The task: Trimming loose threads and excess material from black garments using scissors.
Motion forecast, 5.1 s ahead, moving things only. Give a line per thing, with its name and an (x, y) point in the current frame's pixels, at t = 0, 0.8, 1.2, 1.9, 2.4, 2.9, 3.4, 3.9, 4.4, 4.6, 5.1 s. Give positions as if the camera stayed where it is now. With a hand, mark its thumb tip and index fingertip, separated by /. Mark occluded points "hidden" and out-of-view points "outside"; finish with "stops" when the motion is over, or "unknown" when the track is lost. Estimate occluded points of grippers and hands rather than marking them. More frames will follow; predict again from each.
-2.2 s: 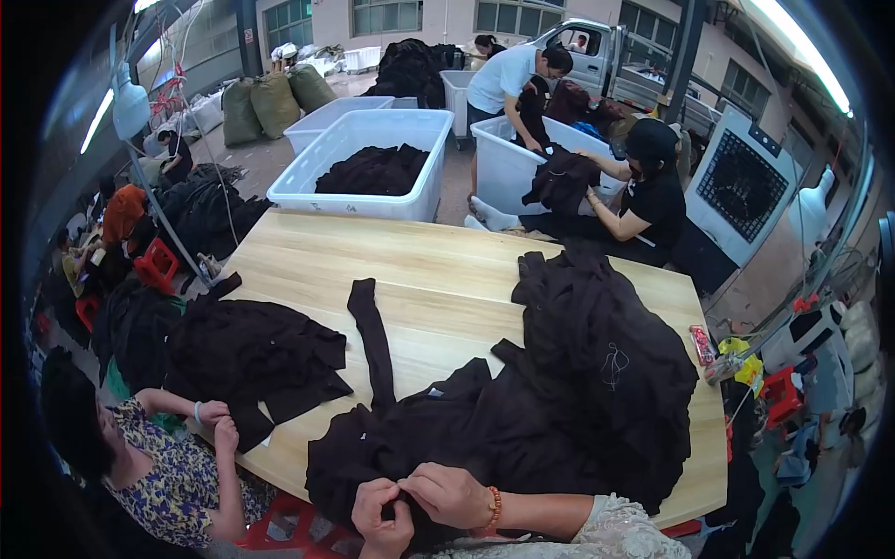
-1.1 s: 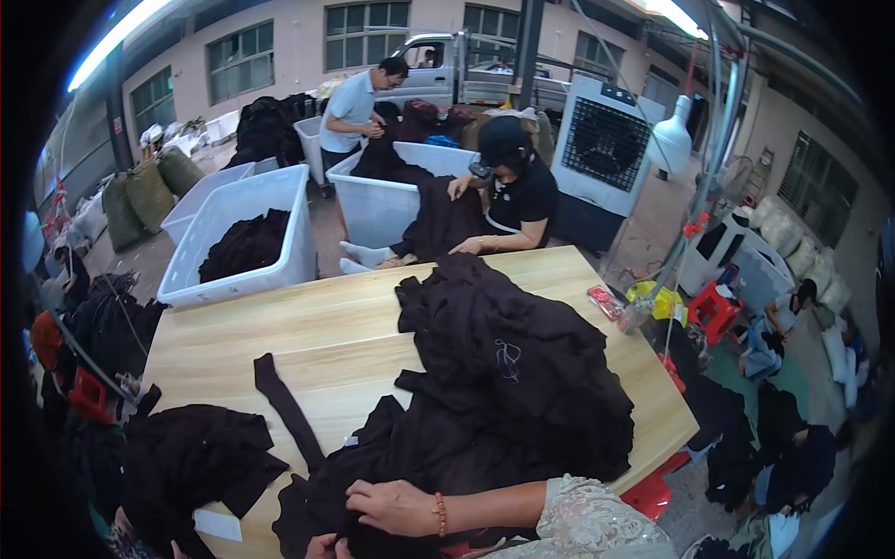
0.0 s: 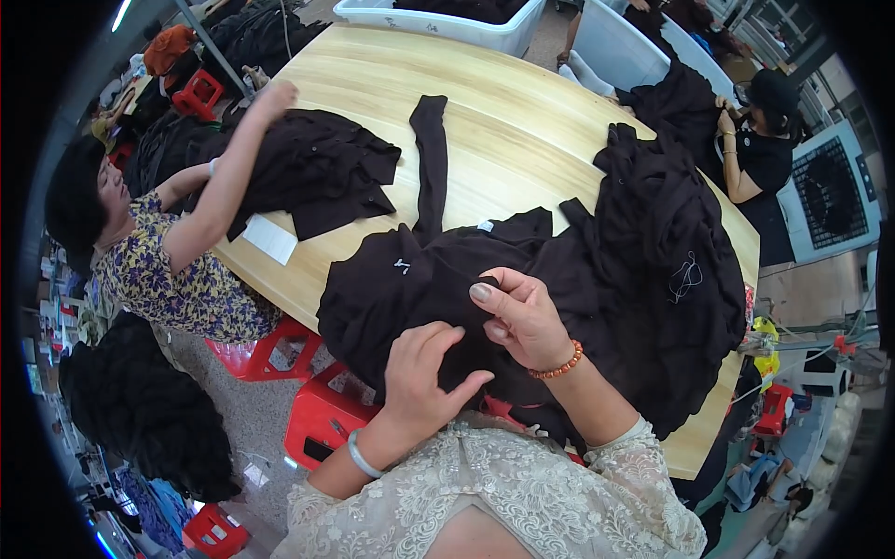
black long-sleeved garment: (482, 314) (480, 311) (469, 301) (468, 300) (462, 304) (451, 306) (454, 296) (458, 301) (492, 351) (555, 347) (552, 352)
left hand: (478, 371)/(458, 338) (448, 349)/(447, 334) (423, 310)/(418, 290) (439, 338)/(439, 324) (438, 341)/(441, 329) (446, 335)/(441, 324) (435, 333)/(444, 307) (447, 342)/(445, 330) (466, 464)/(466, 454) (558, 439)/(555, 320) (536, 383)/(549, 369)
right hand: (479, 287)/(475, 286) (511, 266)/(505, 266) (485, 258)/(484, 262) (490, 257)/(490, 258) (464, 335)/(468, 325) (474, 342)/(472, 333) (462, 334)/(454, 321) (464, 328)/(460, 319) (547, 315)/(536, 280) (622, 364)/(624, 355) (589, 323)/(581, 285)

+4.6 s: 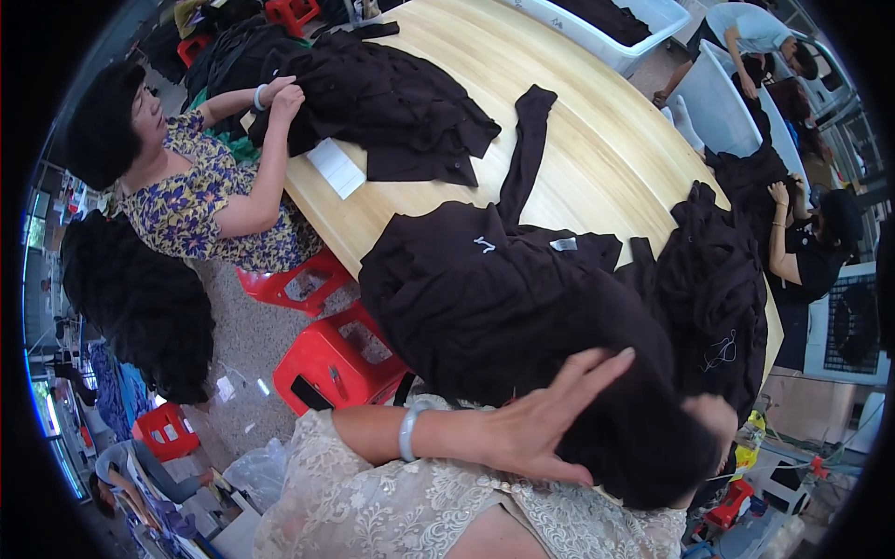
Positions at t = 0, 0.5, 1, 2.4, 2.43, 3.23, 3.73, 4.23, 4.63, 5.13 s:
black long-sleeved garment: (615, 384) (593, 382) (658, 93) hidden hidden hidden hidden hidden hidden hidden
black long-sleeved garment: hidden hidden (622, 287) (516, 328) (520, 315) (555, 326) (551, 327) (651, 298) (541, 318) (512, 317)
left hand: (585, 469)/(636, 363) (572, 406)/(583, 396) outside (430, 448)/(464, 453) (419, 396)/(449, 396) (441, 407)/(455, 352) (482, 431)/(503, 385) (551, 246)/(593, 241) (366, 305)/(375, 300) (454, 407)/(453, 380)
right hand: (663, 419)/(666, 412) (649, 372)/(656, 335) outside (565, 328)/(565, 307) (582, 310)/(584, 291) (568, 410)/(574, 392) (537, 290)/(555, 282) (835, 352)/(842, 326) (517, 436)/(517, 404) (584, 335)/(585, 333)

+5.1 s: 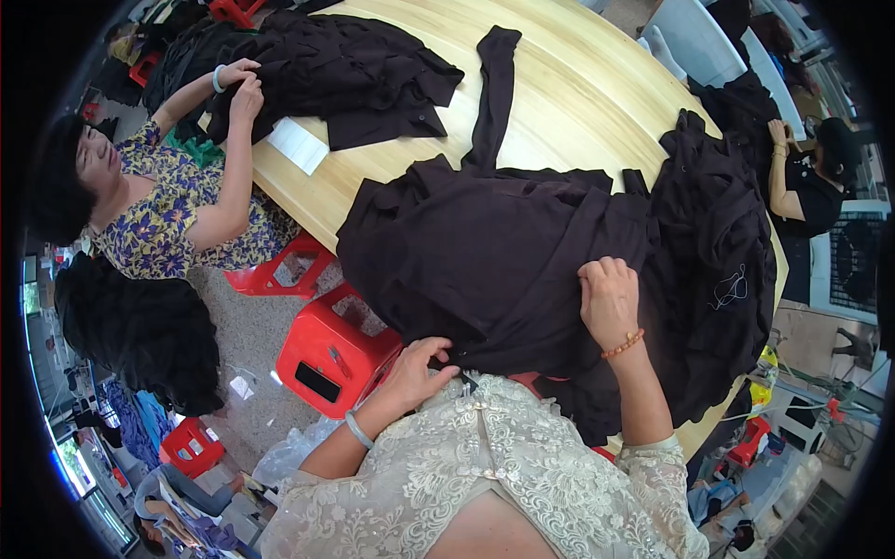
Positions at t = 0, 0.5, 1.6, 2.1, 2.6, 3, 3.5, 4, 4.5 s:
black long-sleeved garment: (496, 273) (497, 277) (511, 277) (510, 281) (508, 282) (509, 279) (515, 281) (518, 276) (506, 253)
red-handled scissors: (523, 379) hidden (521, 374) (564, 421) (547, 395) (536, 387) (531, 407) (494, 382) (512, 376)
left hand: (454, 374)/(448, 346) (461, 355)/(458, 348) (453, 311)/(454, 317) (463, 307)/(450, 319) (463, 305)/(451, 320) (462, 304)/(455, 319) (459, 276)/(458, 287) (471, 288)/(470, 246) (485, 337)/(490, 311)
right hand: (578, 281)/(578, 279) (485, 344)/(488, 337) (521, 389)/(530, 359) (558, 432)/(566, 407) (544, 416)/(552, 390) (533, 410)/(541, 386) (539, 420)/(534, 395) (507, 392)/(503, 365) (483, 274)/(499, 262)

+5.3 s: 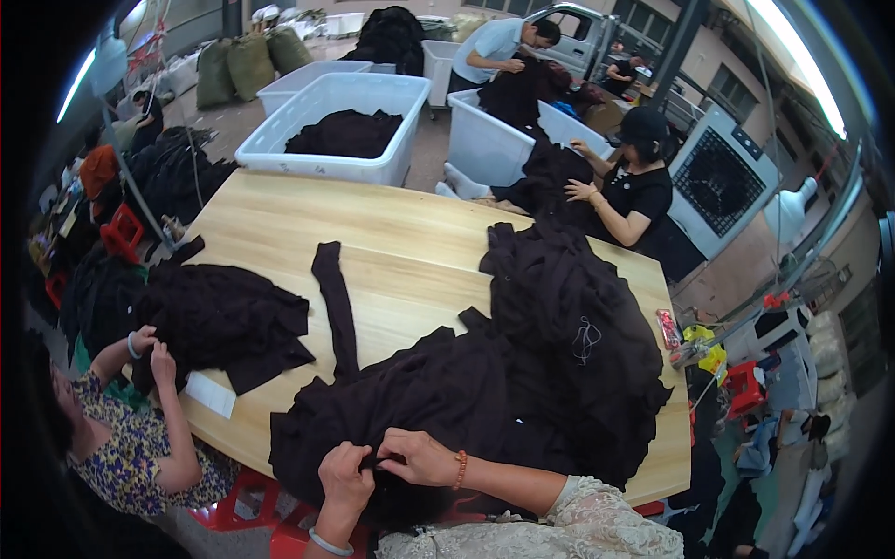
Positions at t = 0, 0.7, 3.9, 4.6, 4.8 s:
black long-sleeved garment: (406, 426) (404, 414) (409, 425) (391, 445) (388, 443)
left hand: (364, 464)/(367, 453) (356, 450)/(354, 442) (375, 483)/(375, 477) (376, 481)/(372, 469) (371, 476)/(367, 472)
right hand: (383, 466)/(386, 457) (369, 457)/(374, 449) (389, 479)/(389, 471) (422, 456)/(424, 449) (419, 442)/(417, 433)

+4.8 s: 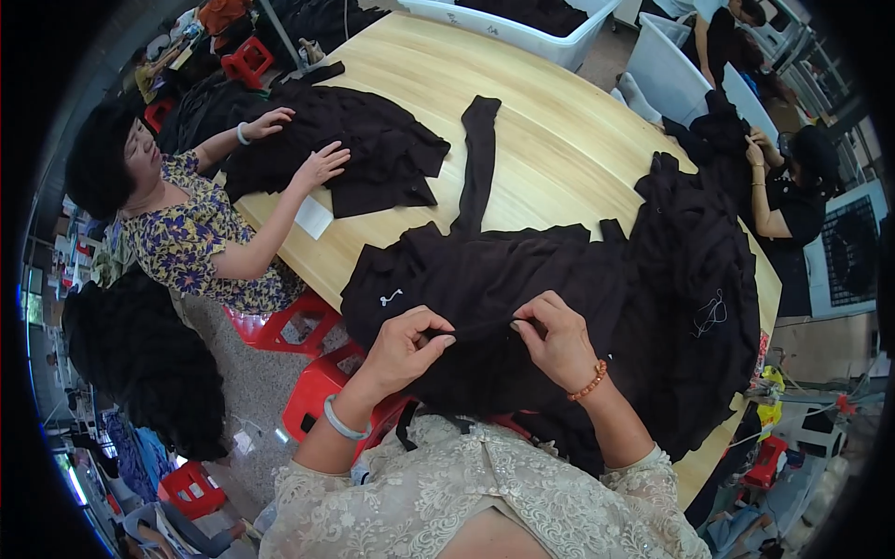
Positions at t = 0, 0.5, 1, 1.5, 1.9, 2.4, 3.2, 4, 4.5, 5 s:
black long-sleeved garment: (482, 314) (475, 316) (481, 310) (479, 309) (478, 308) (502, 294) (500, 291) (507, 291) (514, 289) (522, 283)
left hand: (448, 342)/(445, 336) (462, 351)/(465, 338) (465, 348)/(468, 324) (466, 372)/(463, 368) (465, 356)/(465, 354) (454, 344)/(450, 347) (451, 342)/(455, 335) (452, 342)/(455, 337) (454, 331)/(458, 324) (441, 324)/(447, 318)
right hand: (516, 327)/(518, 316) (474, 352)/(472, 344) (498, 301)/(499, 304) (488, 328)/(495, 326) (482, 349)/(484, 344) (471, 355)/(471, 342) (467, 343)/(466, 327) (467, 342)/(477, 339) (465, 339)/(473, 333) (476, 333)/(489, 324)

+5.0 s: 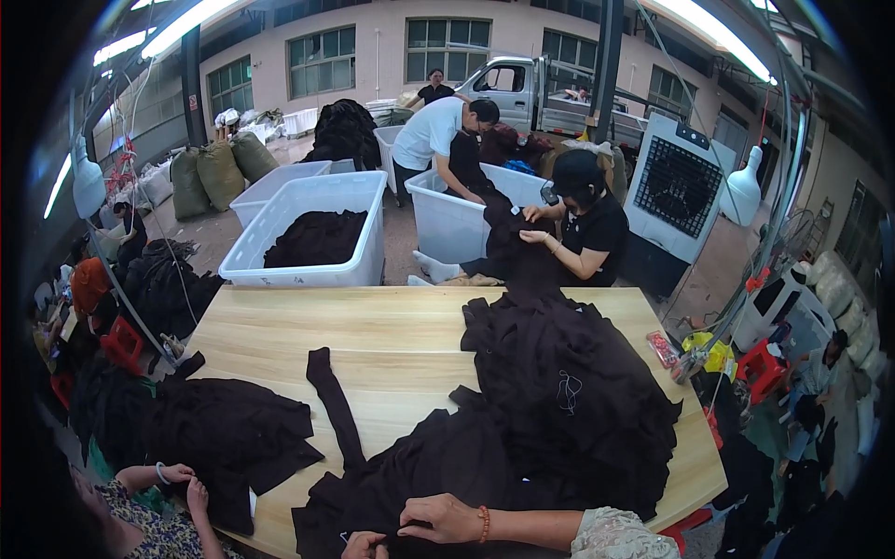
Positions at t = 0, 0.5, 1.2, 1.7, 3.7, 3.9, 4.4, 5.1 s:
black long-sleeved garment: (413, 482) (411, 481) (404, 488) (397, 483) (405, 495) (404, 495) (403, 503) (379, 521)
left hand: (379, 541)/(380, 535) (373, 530)/(373, 526) (366, 534)/(367, 530) (373, 518)/(375, 514) (397, 537)/(388, 528) (394, 534)/(387, 523) (394, 542)/(389, 537) (365, 557)/(349, 550)
right hand: (404, 534)/(408, 523) (386, 532)/(374, 521) (387, 542)/(387, 532) (385, 532)/(385, 527) (410, 537)/(403, 530) (407, 536)/(396, 528) (407, 538)/(395, 532) (417, 523)/(382, 478)

